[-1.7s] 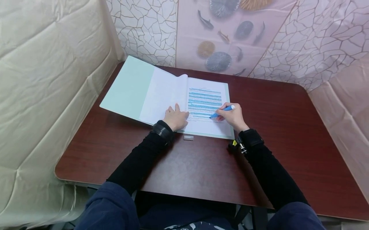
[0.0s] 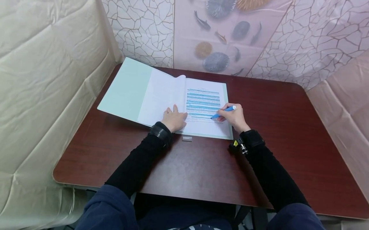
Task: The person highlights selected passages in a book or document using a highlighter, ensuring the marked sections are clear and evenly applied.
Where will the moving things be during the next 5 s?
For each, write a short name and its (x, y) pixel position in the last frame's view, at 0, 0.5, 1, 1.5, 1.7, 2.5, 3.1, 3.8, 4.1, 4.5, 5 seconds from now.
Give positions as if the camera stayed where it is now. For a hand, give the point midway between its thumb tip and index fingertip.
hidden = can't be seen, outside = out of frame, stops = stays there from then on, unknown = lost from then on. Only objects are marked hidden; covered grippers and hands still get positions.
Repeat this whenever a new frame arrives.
blue highlighter: (224, 112) (225, 112) (226, 113) (227, 112) (227, 113) (220, 108) (205, 112) stops
right hand: (222, 112) (223, 112) (224, 112) (225, 112) (225, 112) (218, 108) (203, 112) stops

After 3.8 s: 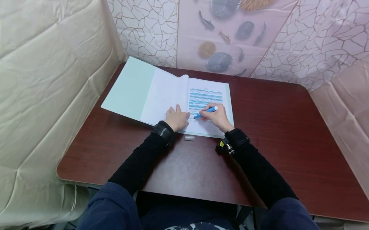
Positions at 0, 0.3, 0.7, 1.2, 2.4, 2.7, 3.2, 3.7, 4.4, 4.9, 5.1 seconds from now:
blue highlighter: (206, 113) (206, 113) (207, 113) (209, 113) (212, 113) (213, 113) (214, 114) (216, 113) (217, 113) stops
right hand: (205, 113) (205, 113) (206, 113) (207, 113) (210, 114) (211, 113) (212, 113) (214, 113) (216, 114) stops

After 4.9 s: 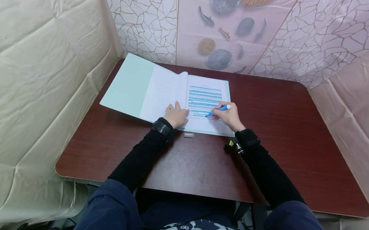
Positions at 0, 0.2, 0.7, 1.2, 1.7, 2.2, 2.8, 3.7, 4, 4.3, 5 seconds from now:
blue highlighter: (218, 111) (219, 111) (220, 111) (222, 111) (224, 111) (225, 112) (227, 112) (228, 112) (229, 112) stops
right hand: (217, 111) (217, 111) (219, 112) (220, 112) (222, 112) (223, 111) (225, 112) (227, 112) stops

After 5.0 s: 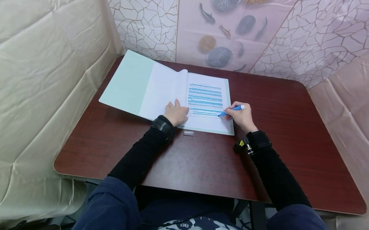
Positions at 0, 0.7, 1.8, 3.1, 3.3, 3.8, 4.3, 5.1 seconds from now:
blue highlighter: (232, 111) (234, 111) (236, 111) (245, 104) (246, 103) (244, 103) (240, 104) (231, 108)
clear highlighter cap: (189, 133) (189, 133) (189, 133) (189, 133) (189, 134) (191, 138) (199, 120) (203, 111)
right hand: (229, 110) (231, 111) (234, 111) (244, 99) (245, 98) (244, 98) (240, 100) (230, 105)

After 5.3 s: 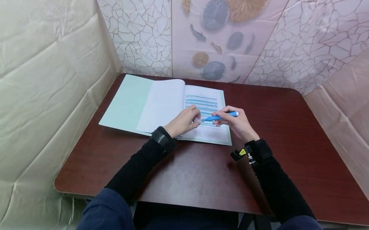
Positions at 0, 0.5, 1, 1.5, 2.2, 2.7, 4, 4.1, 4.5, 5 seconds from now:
blue highlighter: (221, 117) (217, 117) (216, 118) (217, 117) (215, 118) (217, 118) (240, 108) (244, 108) (248, 111) (247, 115)
clear highlighter cap: (199, 121) (201, 120) (201, 118) (202, 118) (201, 119) (203, 119) (238, 93) (241, 93) (246, 99) (246, 104)
left hand: (203, 121) (205, 121) (205, 121) (206, 121) (206, 121) (206, 121) (189, 116) (186, 116) (174, 115) (166, 116)
right hand: (221, 114) (217, 117) (216, 117) (217, 118) (215, 118) (215, 118) (241, 107) (244, 106) (249, 111) (250, 113)

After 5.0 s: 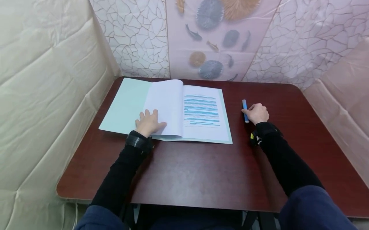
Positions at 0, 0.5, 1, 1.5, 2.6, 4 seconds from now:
left hand: (165, 117) (160, 115) (155, 113) (151, 109) (147, 109) (144, 109)
right hand: (249, 111) (223, 107) (175, 126) (174, 125) (192, 116) (172, 122)

